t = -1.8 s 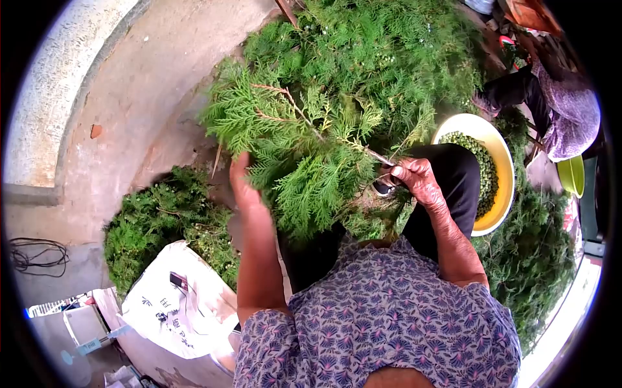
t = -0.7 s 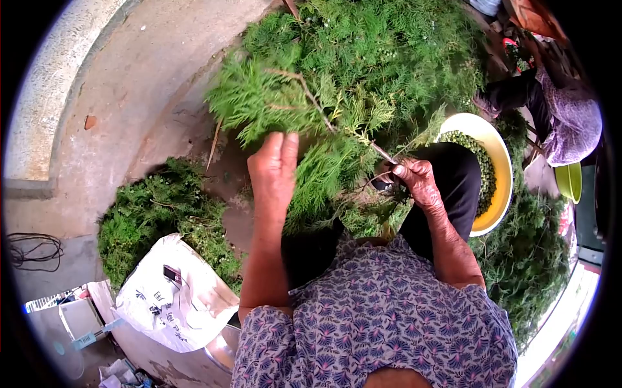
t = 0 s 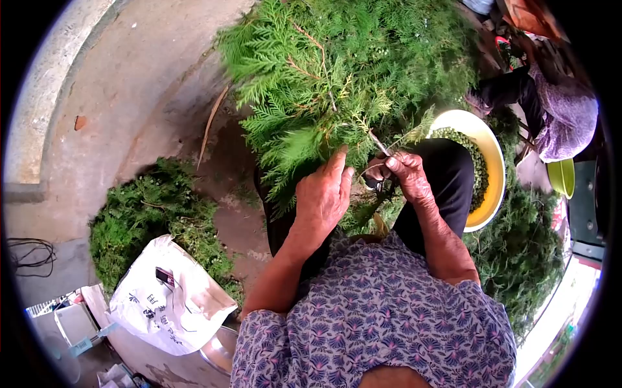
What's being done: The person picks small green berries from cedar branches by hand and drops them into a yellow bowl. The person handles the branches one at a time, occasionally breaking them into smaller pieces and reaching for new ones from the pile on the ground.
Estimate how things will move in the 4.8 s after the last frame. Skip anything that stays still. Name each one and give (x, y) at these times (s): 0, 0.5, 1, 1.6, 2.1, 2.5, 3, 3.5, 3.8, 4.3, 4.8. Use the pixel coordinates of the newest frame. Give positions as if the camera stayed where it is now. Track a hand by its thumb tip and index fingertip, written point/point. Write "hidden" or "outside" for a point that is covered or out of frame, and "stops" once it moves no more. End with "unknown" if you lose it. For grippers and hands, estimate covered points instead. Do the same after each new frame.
large forked cedar branch: (328, 109) (335, 98) (362, 87) (416, 63) (452, 58) (494, 36) (418, 65) (364, 163) (380, 186) (382, 193) (368, 189)
left hand: (349, 170)/(346, 150) (331, 163)/(328, 152) (359, 150)/(351, 140) (356, 177)/(356, 171) (366, 191)/(367, 186) (366, 191)/(365, 187) (346, 179)/(350, 176) (403, 189)/(404, 177) (397, 194)/(396, 183) (394, 202)/(398, 192) (390, 198)/(397, 192)
right hand: (389, 162)/(382, 160) (389, 158)/(380, 158) (408, 143)/(398, 141) (463, 98)/(450, 95) (490, 92)/(474, 84) (526, 83)/(516, 66) (473, 139)/(483, 129) (416, 193)/(415, 170) (401, 213)/(398, 195) (483, 192)/(494, 171) (451, 191)/(454, 170)

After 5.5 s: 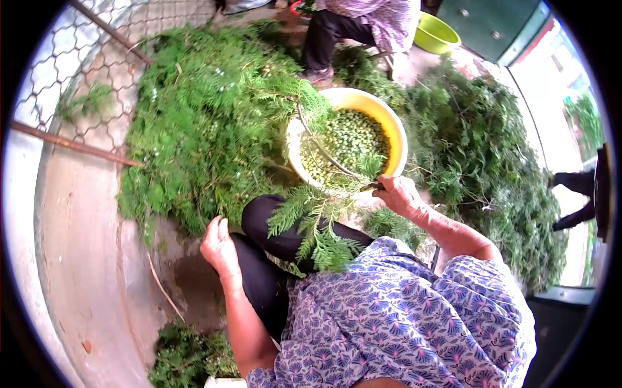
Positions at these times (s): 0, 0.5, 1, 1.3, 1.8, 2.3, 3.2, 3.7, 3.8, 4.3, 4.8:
large forked cedar branch: (335, 170) (466, 134) (476, 194) stops
small cedar sprig: hidden hidden hidden hidden hidden hidden hidden (268, 181) (268, 181) (266, 173) (239, 166)
left hand: (222, 220)/(220, 218) (217, 221)/(216, 218) (245, 196)/(257, 190) (307, 198)/(310, 193) (314, 211)/(313, 202) (200, 244)/(215, 234) (170, 276)/(173, 258) (171, 274)/(174, 261) (170, 274)/(173, 261) (172, 268)/(174, 252) (188, 246)/(192, 234)
right hand: (376, 193)/(384, 188) (462, 176)/(469, 179) (357, 174)/(348, 179) (305, 202)/(294, 213) (327, 174)/(314, 190) (384, 138)/(387, 145) (307, 185)/(307, 182) (287, 186)/(285, 176) (289, 186)/(289, 180) (291, 170)/(284, 166) (278, 171)/(269, 165)

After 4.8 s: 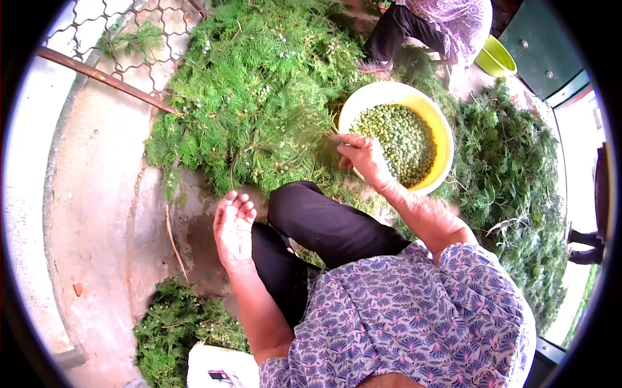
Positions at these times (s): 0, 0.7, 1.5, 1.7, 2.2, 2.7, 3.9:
small cedar sprig: (299, 134) (264, 188) (278, 190) (287, 211) (270, 218) (283, 201) hidden
left hand: (226, 207)/(234, 194) (210, 193)/(231, 175) (292, 199)/(288, 194) (284, 203)/(282, 193) (245, 203)/(259, 204) (243, 196)/(252, 191) (183, 185)/(188, 183)
right hand: (341, 149)/(333, 140) (343, 229)/(326, 222) (288, 197)/(287, 180) (298, 171)/(296, 176) (304, 172)/(295, 170) (334, 226)/(321, 183) (422, 175)/(423, 170)

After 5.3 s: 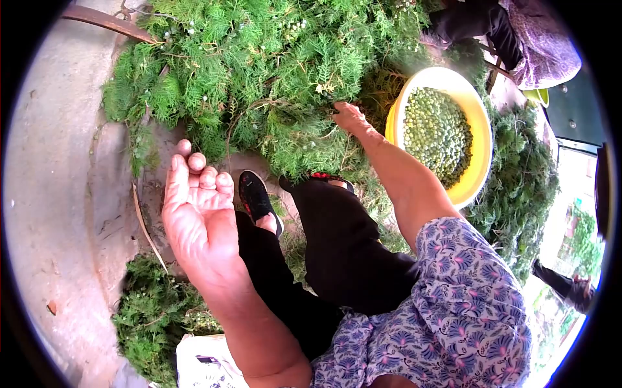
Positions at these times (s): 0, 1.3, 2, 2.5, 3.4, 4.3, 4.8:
cedar branch with pale berries: (287, 105) (302, 112) (100, 144) (74, 296) (94, 294) (120, 274) hidden
left hand: (173, 155)/(185, 145) (184, 150)/(196, 137) (233, 127)/(254, 115) (207, 141)/(212, 134) (196, 166)/(180, 148) (220, 149)/(221, 135) (258, 159)/(226, 115)
right hand: (332, 116)/(333, 105) (338, 132)/(342, 128) (309, 137)/(304, 102) (273, 181)/(252, 126) (278, 236)/(247, 219) (249, 165)/(223, 130) (260, 145)/(238, 128)

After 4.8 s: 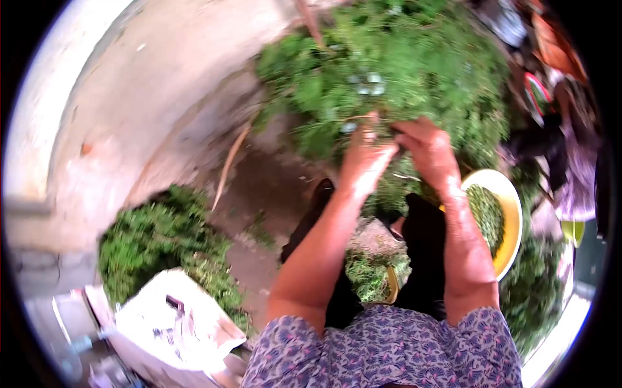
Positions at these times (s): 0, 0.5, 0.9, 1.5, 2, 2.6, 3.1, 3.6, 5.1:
cedar branch with pale berries: (369, 116) (284, 219) (192, 336) (186, 363) (186, 362) (204, 358) (211, 364) (213, 363) (238, 331)
left hand: (394, 146)/(386, 119) (321, 236)/(305, 226) (221, 355)/(205, 351) (208, 370)/(198, 364) (209, 369)/(197, 363) (220, 345)/(217, 338) (219, 353)/(217, 347) (222, 360)/(218, 355) (254, 346)/(238, 326)
right hand: (402, 139)/(397, 126) (330, 237)/(320, 219) (228, 333)/(219, 323) (203, 365)/(196, 353) (192, 362)/(187, 351) (229, 371)/(216, 371) (242, 374)/(228, 378) (241, 364)/(231, 362) (278, 300)/(265, 286)

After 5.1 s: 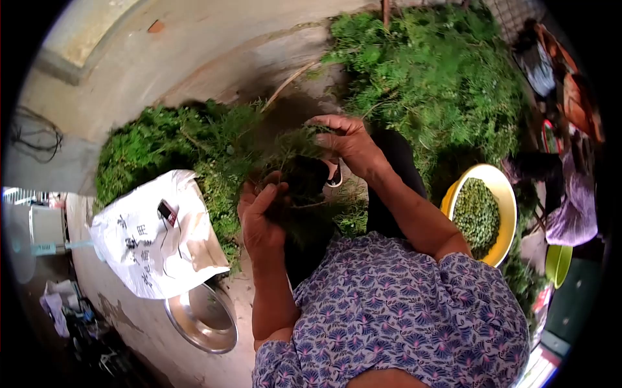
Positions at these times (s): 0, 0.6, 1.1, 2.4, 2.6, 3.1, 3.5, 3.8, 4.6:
cedar branch with pale berries: (260, 170) (416, 148) (456, 156) (437, 157) (427, 151) (426, 152) (427, 149) (419, 139) (415, 142)
left hand: (272, 188)/(260, 171) (420, 172)/(411, 147) (449, 159)/(449, 150) (427, 145)/(434, 154) (421, 139)/(427, 147) (418, 136)/(427, 145) (424, 141)/(428, 150) (412, 128)/(420, 133) (407, 128)/(415, 133)
right hand: (318, 140)/(310, 125) (458, 155)/(464, 151) (506, 225)/(509, 223) (481, 177)/(480, 174) (483, 182)/(474, 181) (451, 190)/(446, 178) (455, 186)/(458, 181) (498, 209)/(508, 206) (457, 187)/(457, 181)

